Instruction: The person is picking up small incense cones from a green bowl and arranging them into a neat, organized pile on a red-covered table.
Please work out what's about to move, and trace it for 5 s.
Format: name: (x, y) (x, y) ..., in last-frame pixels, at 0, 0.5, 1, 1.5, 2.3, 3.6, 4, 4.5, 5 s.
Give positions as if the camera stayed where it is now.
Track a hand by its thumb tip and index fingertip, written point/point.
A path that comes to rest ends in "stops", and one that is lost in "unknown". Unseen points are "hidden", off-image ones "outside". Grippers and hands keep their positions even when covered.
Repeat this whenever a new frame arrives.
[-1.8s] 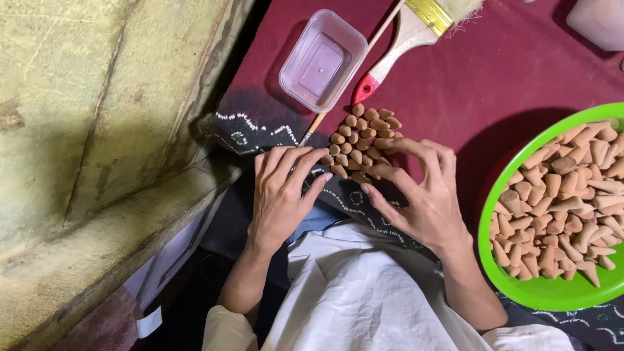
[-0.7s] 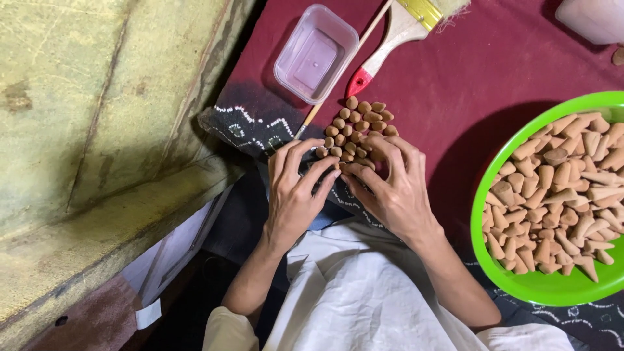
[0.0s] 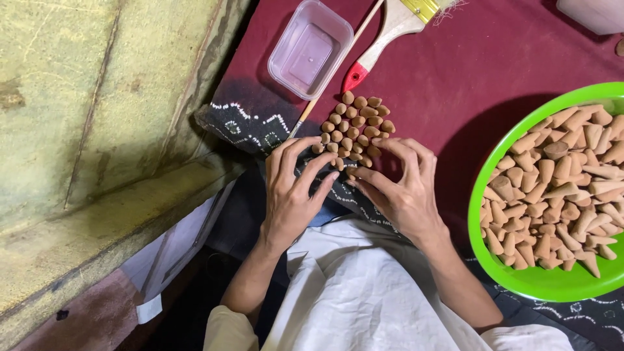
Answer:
brown incense cone: hidden hidden hidden hidden (381, 137) (381, 137) (381, 137) (381, 139) (370, 152)
left hand: (338, 169)/(335, 155) (343, 155)/(341, 155) (357, 142)/(351, 143) (348, 148)/(348, 145) (344, 160)/(340, 159) (326, 166)/(324, 156) (327, 162)/(324, 151) (332, 156)/(329, 145) (332, 154)/(329, 143)
right hand: (358, 174)/(361, 171) (368, 171)/(374, 162) (370, 166)/(373, 162) (387, 166)/(386, 152) (379, 152)/(380, 142) (380, 155)/(383, 149) (373, 169)/(378, 157) (388, 146)/(390, 140) (378, 159)/(374, 155)

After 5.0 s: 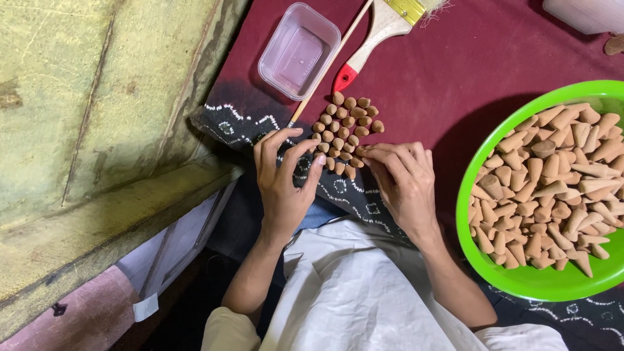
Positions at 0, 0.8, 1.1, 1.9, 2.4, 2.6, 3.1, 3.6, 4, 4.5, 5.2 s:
brown incense cone: (377, 127) (369, 143) (367, 143) (372, 151) hidden hidden hidden hidden hidden hidden hidden
pale incense cone: hidden hidden hidden hidden hidden hidden hidden hidden outside (379, 187) (349, 163)
brown incense cone: hidden hidden hidden hidden hidden hidden hidden outside outside (450, 221) (378, 124)
left hand: (321, 153)/(318, 142) (323, 152)/(318, 142) (324, 151)/(318, 141) (314, 186)/(331, 162) (536, 231)/(549, 202) (537, 207)/(549, 192) (546, 181)/(563, 173) (589, 199)/(601, 186) outside (378, 190)/(372, 180) (350, 164)/(349, 159)
right hand: (367, 158)/(363, 154) (376, 151)/(373, 143) (376, 150)/(373, 141) (430, 196)/(430, 180) outside (587, 230)/(603, 203) (605, 219)/(619, 211) outside outside (454, 229)/(458, 223) (384, 130)/(382, 121)

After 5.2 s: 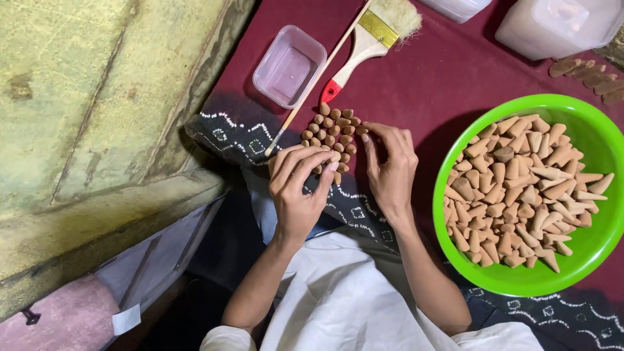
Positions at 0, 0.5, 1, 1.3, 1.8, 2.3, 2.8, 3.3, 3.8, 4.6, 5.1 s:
pale incense cone: (334, 157) (340, 151) (340, 148) (321, 158) (307, 173) (306, 174) (306, 174) (327, 175) (376, 149) (361, 134) (362, 134)
brown incense cone: (361, 130) (358, 141) stops
brown incense cone: (337, 178) (337, 178) (337, 178) (356, 184) (360, 185) (338, 181) stops
left hand: (335, 158)/(334, 154) (342, 153)/(339, 148) (341, 151)/(338, 146) (322, 161)/(317, 157) (309, 178)/(305, 174) (309, 180)/(305, 175) (309, 178)/(304, 174) (334, 179)/(331, 176) (351, 175)/(341, 158) (320, 155)/(310, 142) (304, 171)/(315, 170)
right hand: (366, 135)/(364, 126) (364, 146)/(361, 139) (372, 149)/(370, 131) (351, 192)/(361, 178) (355, 189)/(365, 184) (343, 186)/(348, 182) (346, 186)/(337, 186) (349, 185)/(356, 169) (377, 152)/(379, 145) (370, 140)/(365, 135) (385, 163)/(390, 142)

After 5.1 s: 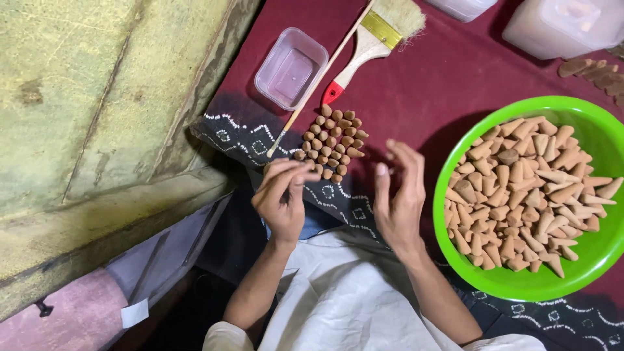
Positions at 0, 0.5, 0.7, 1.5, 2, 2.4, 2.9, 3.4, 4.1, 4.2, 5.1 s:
pale incense cone: hidden hidden hidden hidden (496, 205) (376, 206) (333, 193) (314, 181) (324, 174) (323, 172) (310, 183)
brown incense cone: hidden hidden hidden hidden (544, 238) (454, 225) (390, 183) (379, 150) (374, 130) (370, 127) (364, 131)
left hand: (302, 171)/(313, 170) (423, 221)/(406, 220) (481, 234)/(473, 228) (522, 200)/(523, 198) (496, 216)/(510, 205) (378, 214)/(393, 208) (346, 203)/(335, 196) (316, 187)/(316, 183) (326, 176)/(321, 174) (324, 176)/(319, 174) (306, 189)/(301, 187)
right hand: (384, 164)/(389, 143) (457, 213)/(461, 206) (531, 231)/(534, 217) (557, 230)/(563, 219) (517, 234)/(532, 230) (447, 219)/(446, 205) (395, 184)/(387, 171) (386, 150)/(381, 138) (381, 132)/(379, 123) (376, 133)/(374, 123) (375, 183)/(370, 171)

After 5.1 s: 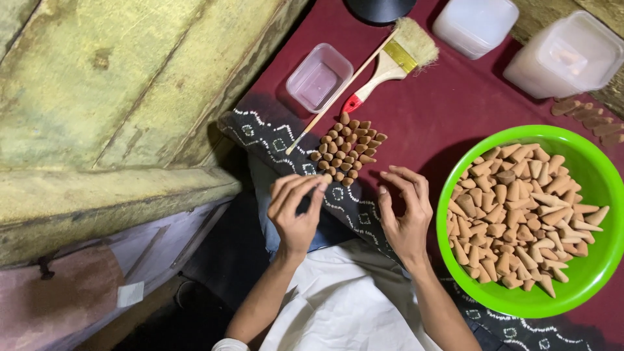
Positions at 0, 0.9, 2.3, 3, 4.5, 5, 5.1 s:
small clear plastic container: (320, 78) (320, 78) (320, 78) (320, 77) (337, 18) (338, 16) (336, 12)
wide paintbrush with red-tipped handle: (390, 68) (390, 68) (390, 68) (389, 68) outside outside outside
pale incense cone: (327, 179) (311, 149) stops
left hand: (323, 182)/(321, 179) (309, 150)/(305, 142) (294, 151)/(297, 142) (323, 117)/(294, 68) (330, 67)/(313, 12) (329, 66)/(312, 10) (330, 62)/(309, 2)
right hand: (385, 186)/(383, 173) (391, 120)/(392, 114) (372, 128)/(368, 124) (384, 102)/(366, 88) outside (391, 14)/outside (390, 22)/(385, 7)

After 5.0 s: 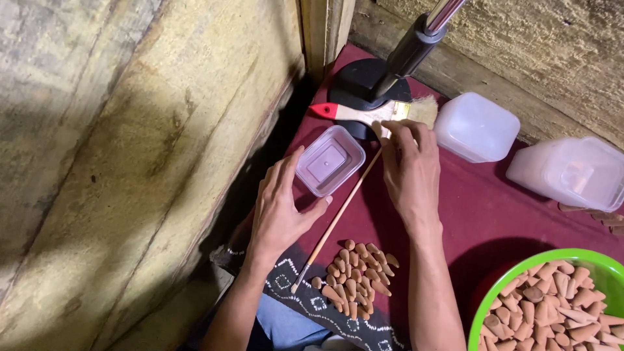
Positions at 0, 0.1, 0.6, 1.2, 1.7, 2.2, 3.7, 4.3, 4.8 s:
small clear plastic container: (331, 161) (329, 160) (333, 161) (333, 161) (333, 161) (333, 161) (355, 165) (423, 136) (431, 159)
thin wooden brush: (339, 214) (338, 214) (339, 209) (382, 181) (435, 167) (428, 175) stops
left hand: (326, 201)/(300, 149) (327, 200)/(297, 145) (329, 230)/(309, 199) (327, 190)/(329, 181) (393, 150)/(395, 133) (369, 184)/(364, 156) (330, 203)/(311, 167) (402, 169)/(385, 124) (408, 188)/(393, 142)
right hand: (385, 143)/(383, 126) (386, 152)/(378, 140) (376, 184)/(373, 180) (462, 192)/(464, 188) (485, 203)/(507, 187) (464, 216)/(486, 204) (381, 192)/(391, 164) (414, 191)/(455, 159) (421, 199)/(469, 169)

